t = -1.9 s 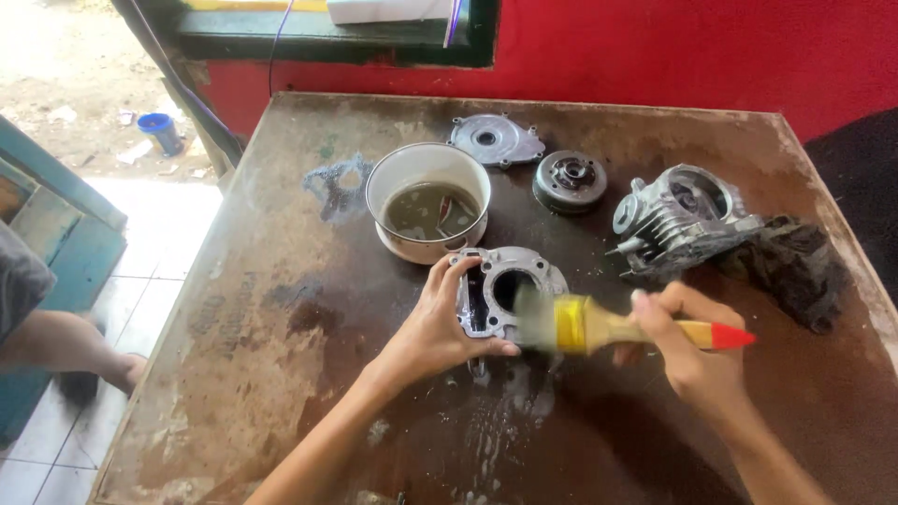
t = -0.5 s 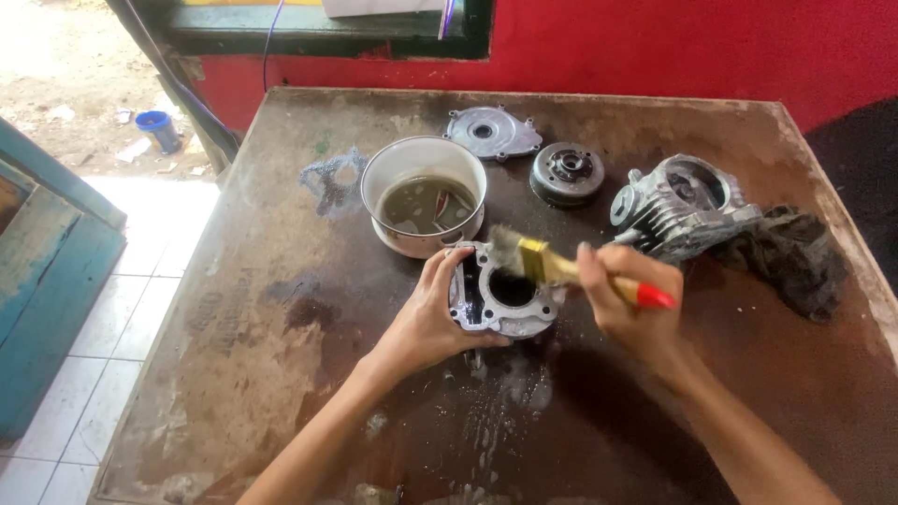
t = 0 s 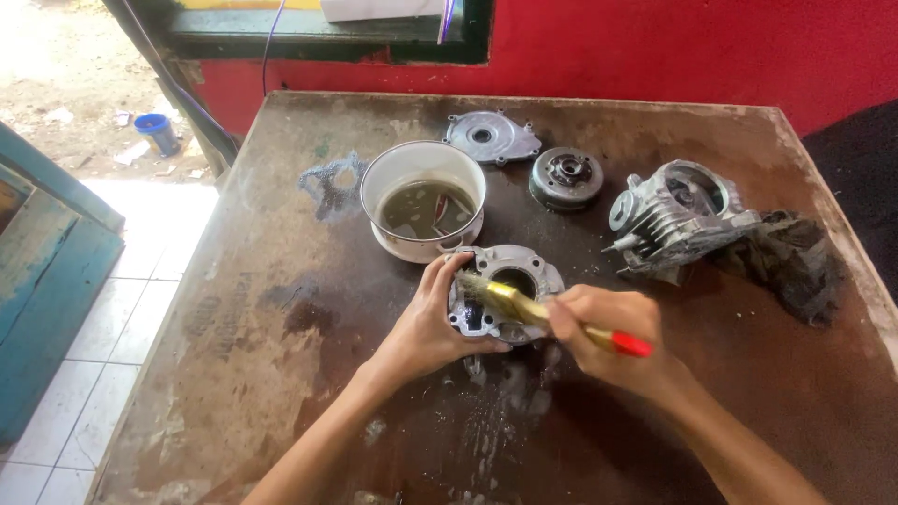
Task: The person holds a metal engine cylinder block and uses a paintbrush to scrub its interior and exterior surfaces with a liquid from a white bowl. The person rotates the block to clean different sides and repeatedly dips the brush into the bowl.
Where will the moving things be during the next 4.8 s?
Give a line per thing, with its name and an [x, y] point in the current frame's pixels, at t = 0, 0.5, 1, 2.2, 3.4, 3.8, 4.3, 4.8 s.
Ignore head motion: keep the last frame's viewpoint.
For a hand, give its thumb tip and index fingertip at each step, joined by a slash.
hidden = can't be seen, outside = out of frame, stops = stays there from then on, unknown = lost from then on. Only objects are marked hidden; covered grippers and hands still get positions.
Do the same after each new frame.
paintbrush with red-tipped wooden handle: [544, 316] [604, 297] [623, 305] [574, 288] [578, 312] [579, 284] [544, 284] [530, 258]
right hand: [557, 305]/[559, 324] [628, 273]/[628, 299] [642, 288]/[634, 311] [571, 289]/[566, 294] [588, 303]/[588, 320] [585, 266]/[582, 289] [540, 276]/[559, 299] [506, 262]/[533, 282]

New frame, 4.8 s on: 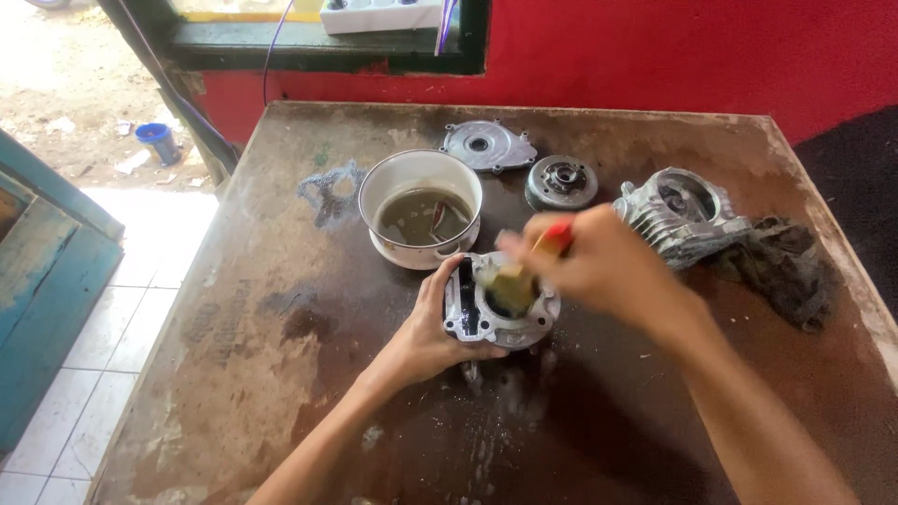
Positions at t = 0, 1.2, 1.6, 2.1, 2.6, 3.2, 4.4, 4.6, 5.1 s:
paintbrush with red-tipped wooden handle: [528, 267] [550, 298] [534, 285] [537, 290] [550, 274] [539, 286] [556, 266] [561, 270] [545, 293]
right hand: [504, 271]/[531, 290] [546, 303]/[557, 295] [522, 272]/[533, 284] [544, 266]/[550, 289] [566, 241]/[566, 267] [544, 254]/[551, 284] [568, 236]/[564, 264] [558, 256]/[558, 281] [557, 275]/[554, 299]

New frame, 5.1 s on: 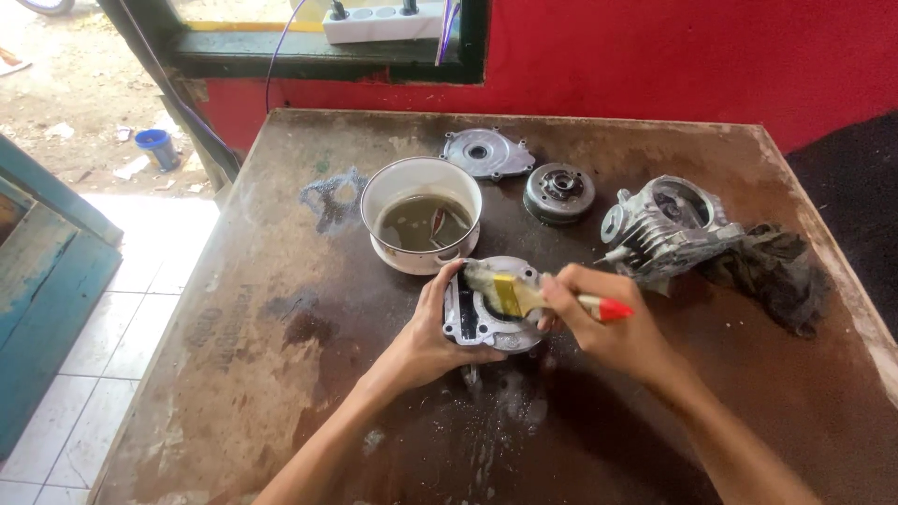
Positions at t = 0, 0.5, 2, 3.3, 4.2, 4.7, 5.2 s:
paintbrush with red-tipped wooden handle: [543, 297] [564, 286] [541, 308] [559, 307] [549, 305] [454, 183] [419, 202]
right hand: [555, 280]/[552, 303] [571, 265]/[562, 293] [543, 295]/[544, 313] [568, 289]/[561, 310] [562, 284]/[555, 306] [451, 129]/[457, 162] [410, 168]/[418, 192]

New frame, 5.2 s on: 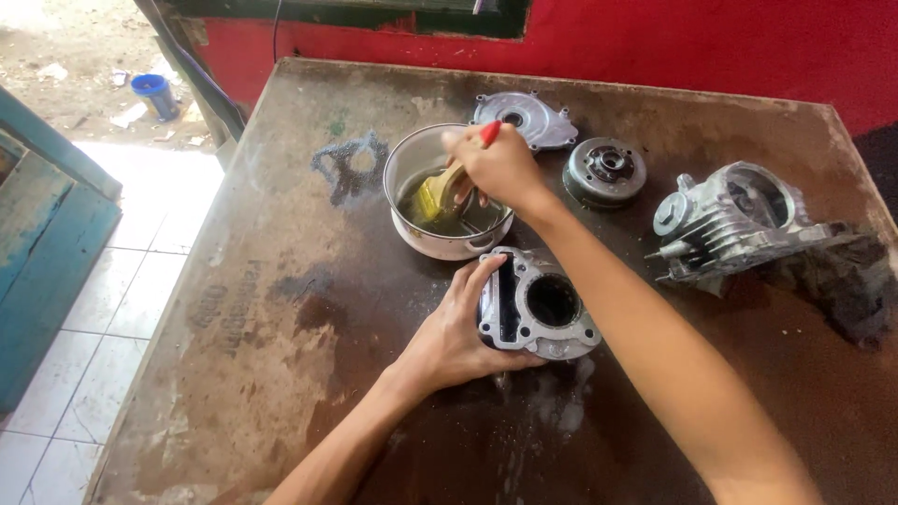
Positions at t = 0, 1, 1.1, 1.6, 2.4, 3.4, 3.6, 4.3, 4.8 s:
paintbrush with red-tipped wooden handle: [452, 180] [647, 284] [621, 295] [648, 276] [605, 313] [628, 293] [603, 299] [618, 299] [620, 286]
right hand: [444, 140]/[451, 168] [662, 270]/[642, 279] [656, 272]/[636, 276] [663, 255]/[648, 283] [625, 281]/[614, 302] [627, 277]/[619, 308] [625, 274]/[618, 298] [624, 281]/[614, 307] [651, 255]/[635, 280]

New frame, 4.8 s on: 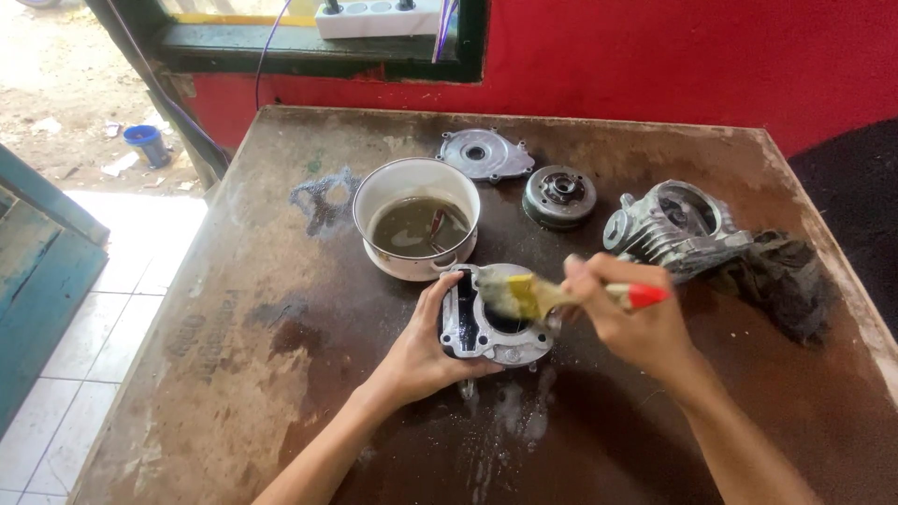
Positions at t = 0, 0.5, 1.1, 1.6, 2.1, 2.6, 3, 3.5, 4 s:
paintbrush with red-tipped wooden handle: [561, 295] [561, 270] [507, 283] [533, 286] [528, 297] [538, 278] [539, 306] [540, 287] [535, 297]
right hand: [584, 264]/[576, 289] [571, 236]/[570, 271] [472, 277]/[485, 297] [510, 256]/[527, 289] [507, 275]/[519, 293] [533, 250]/[538, 282] [533, 276]/[551, 304] [527, 310]/[537, 306] [518, 295]/[518, 297]

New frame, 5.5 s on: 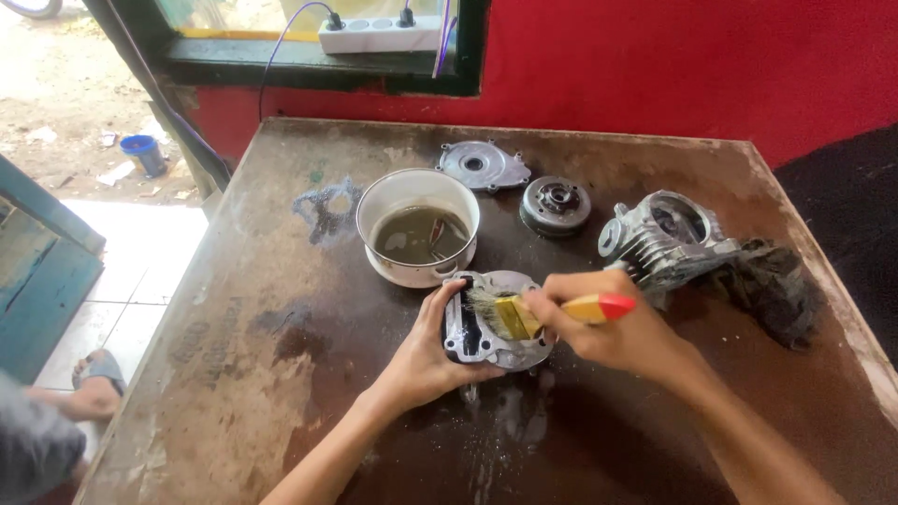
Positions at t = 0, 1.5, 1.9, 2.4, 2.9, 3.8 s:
paintbrush with red-tipped wooden handle: [544, 313] [585, 318] [596, 323] [603, 294] [600, 302] [615, 296]
metal engine cylinder block: [500, 321] [499, 322] [496, 319] [501, 322] [498, 319] [499, 343]
left hand: [497, 375]/[460, 277] [495, 378]/[472, 303] [487, 378]/[466, 316] [493, 375]/[465, 324] [489, 374]/[466, 325] [484, 342]/[463, 316]
right hand: [539, 290]/[541, 315] [575, 294]/[572, 320] [572, 295]/[586, 327] [597, 264]/[609, 299] [581, 286]/[585, 320] [597, 272]/[606, 302]

